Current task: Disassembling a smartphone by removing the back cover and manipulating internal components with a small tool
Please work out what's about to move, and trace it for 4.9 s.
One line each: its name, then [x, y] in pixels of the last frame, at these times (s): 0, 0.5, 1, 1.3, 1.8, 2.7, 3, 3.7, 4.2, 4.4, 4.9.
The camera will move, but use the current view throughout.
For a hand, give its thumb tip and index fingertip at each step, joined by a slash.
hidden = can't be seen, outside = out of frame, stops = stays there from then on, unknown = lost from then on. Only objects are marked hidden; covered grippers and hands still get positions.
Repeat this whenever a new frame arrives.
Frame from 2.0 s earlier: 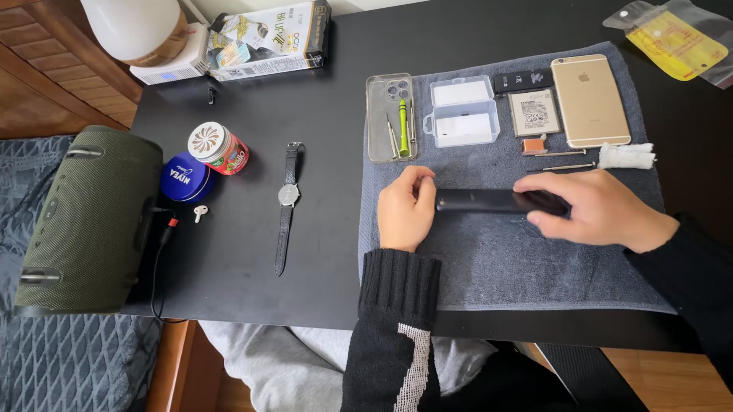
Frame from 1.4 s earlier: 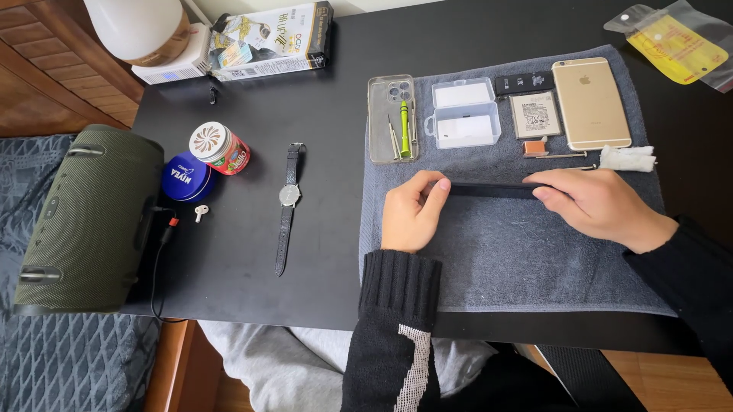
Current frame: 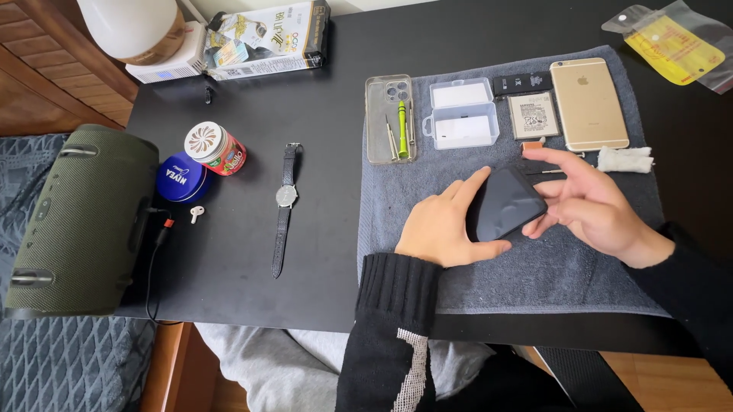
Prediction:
dark blue Oppo smartphone: [506, 204] [512, 201] [504, 232] [506, 233] [504, 233] [480, 215] [486, 219] [491, 229] stops
left hand: [507, 246]/[487, 167] [519, 243]/[489, 164] [501, 208]/[480, 180] [503, 210]/[482, 184] [498, 202]/[483, 184] [477, 184]/[462, 170] [481, 191]/[467, 175] [482, 198]/[474, 179] stops
right hand: [552, 211]/[526, 153] [550, 207]/[538, 157] [551, 199]/[546, 159] [552, 200]/[547, 159] [541, 204]/[518, 159] [527, 189]/[504, 155] [529, 185]/[512, 137] [537, 197]/[523, 142] [533, 210]/[531, 136] [535, 210]/[530, 135] [538, 203]/[521, 153]

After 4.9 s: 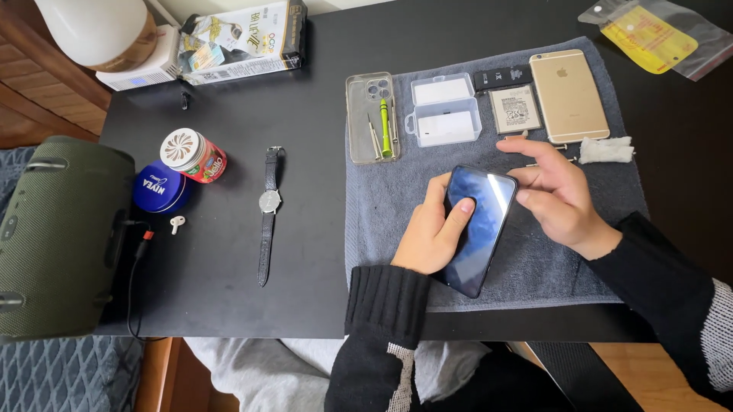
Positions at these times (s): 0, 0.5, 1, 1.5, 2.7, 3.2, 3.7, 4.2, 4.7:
dark blue Oppo smartphone: [476, 230] [480, 235] [481, 233] [480, 231] [451, 211] [448, 211] [448, 209] stops
left hand: [465, 196]/[461, 175] [470, 205]/[470, 182] [470, 202]/[465, 181] [469, 203]/[461, 181] [433, 181]/[425, 162] [430, 181]/[422, 162] stops
right hand: [524, 197]/[505, 148] [531, 207]/[494, 162] [529, 205]/[501, 157] [520, 214]/[500, 158] [486, 252]/[486, 162] [485, 255]/[480, 163] [486, 249]/[480, 165] [487, 246]/[480, 160] [484, 256]/[452, 175]

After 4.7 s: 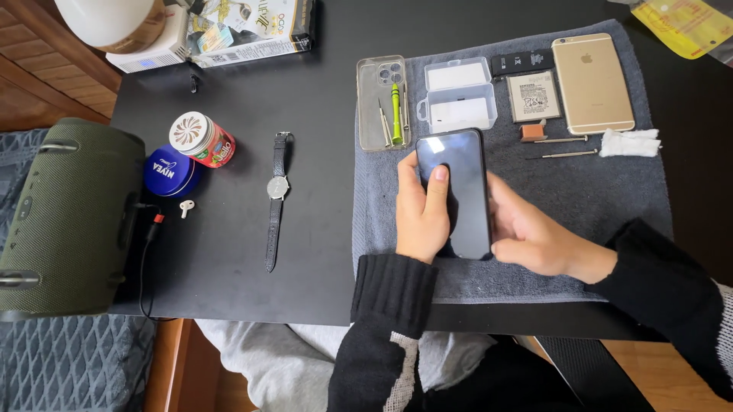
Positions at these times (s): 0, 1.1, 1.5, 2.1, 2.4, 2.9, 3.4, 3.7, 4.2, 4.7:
dark blue Oppo smartphone: [456, 195] [484, 223] [485, 229] [463, 213] [461, 216] [460, 222] [458, 226] [459, 228] [465, 233] [464, 233]
left hand: [437, 168]/[427, 152] [474, 186]/[472, 155] [511, 231]/[472, 160] [479, 251]/[503, 168] [492, 252]/[503, 174] [525, 265]/[502, 187] [524, 268]/[505, 195] [524, 271]/[508, 195] [527, 282]/[518, 199] [524, 283]/[513, 206]
right hand: [494, 249]/[463, 165] [523, 203]/[493, 144] [533, 210]/[493, 144] [520, 216]/[485, 142] [520, 211]/[481, 145] [520, 218]/[485, 151] [523, 220]/[488, 155] [522, 211]/[491, 157] [538, 226]/[481, 161] [531, 225]/[485, 160]

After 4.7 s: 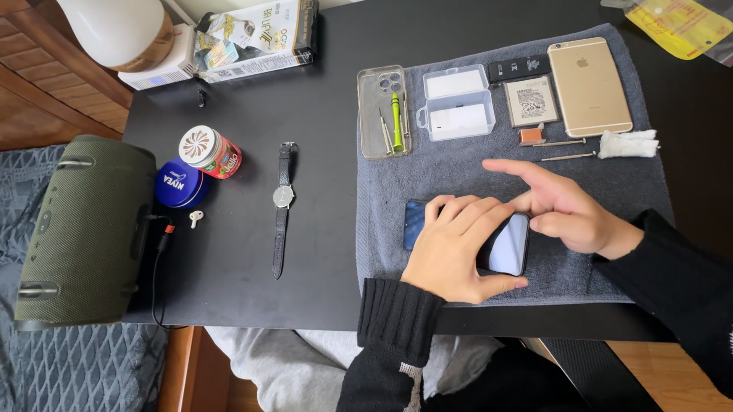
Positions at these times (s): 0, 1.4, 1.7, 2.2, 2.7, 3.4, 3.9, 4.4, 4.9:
dark blue Oppo smartphone: [467, 237] [458, 202] [448, 202] [464, 233] [467, 244] [474, 246] [524, 225] stops
left hand: [528, 285]/[513, 209] [463, 201]/[400, 167] [439, 215]/[389, 167] [448, 216]/[439, 168] [450, 205]/[446, 175] [467, 197]/[486, 175] [472, 197]/[479, 201] stops
right hand: [533, 227]/[485, 165] [514, 229]/[489, 210] [501, 222]/[481, 200] [503, 195]/[499, 178] [503, 212]/[497, 186] [486, 229]/[481, 190] [500, 189]/[496, 168] stops

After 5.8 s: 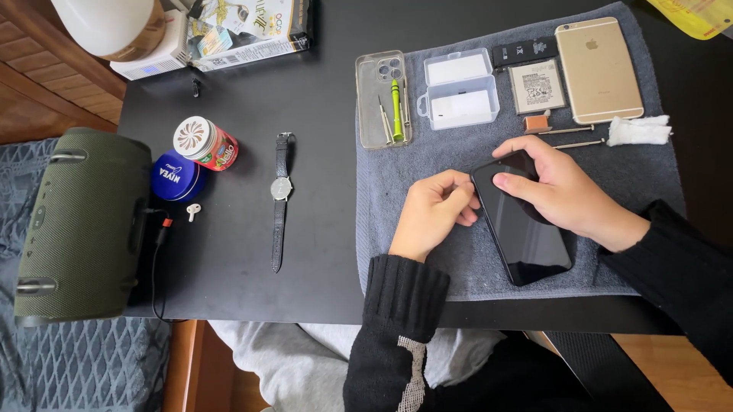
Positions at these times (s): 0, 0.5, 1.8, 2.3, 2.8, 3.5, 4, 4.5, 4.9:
left hand: [465, 191]/[475, 197] [467, 191]/[472, 202] [475, 188]/[478, 194] [476, 191]/[470, 187] [470, 197]/[477, 181] [469, 200]/[468, 215] [467, 204]/[469, 213] [455, 199]/[451, 216] [470, 190]/[474, 202]
right hand: [499, 177]/[494, 157] [498, 183]/[492, 165] [520, 161]/[505, 164] [518, 162]/[505, 163] [511, 164]/[501, 164] [509, 172]/[496, 170] [508, 172]/[497, 169] [513, 164]/[503, 158] [512, 166]/[501, 161]

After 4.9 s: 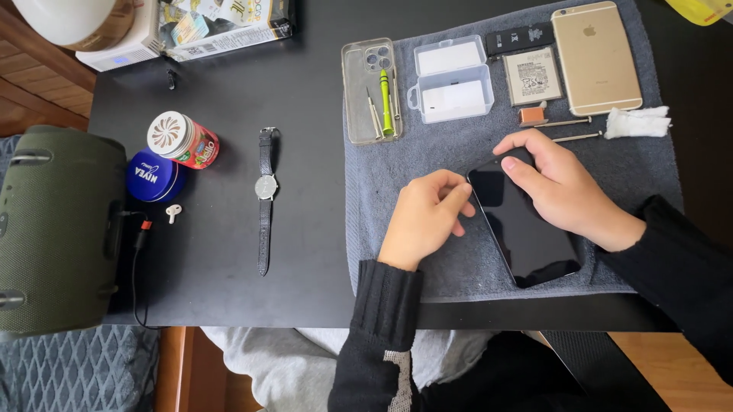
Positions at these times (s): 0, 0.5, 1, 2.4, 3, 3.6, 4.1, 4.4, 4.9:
dark blue Oppo smartphone: [522, 216] [523, 217] [520, 211] [468, 186] [459, 213] [471, 233] stops
left hand: [465, 188]/[470, 199] [451, 199]/[458, 207] [420, 139]/[427, 153] [410, 216]/[421, 202] [430, 253]/[426, 193] [466, 268]/[453, 203] [460, 270]/[436, 200] [462, 271]/[435, 202] [461, 271]/[441, 203]
right hand: [508, 160]/[497, 155] [507, 161]/[496, 154] [509, 154]/[495, 150] [497, 186]/[486, 168] [483, 242]/[466, 199] [482, 263]/[456, 212] [485, 262]/[464, 218] [485, 261]/[462, 217] [481, 260]/[455, 216]

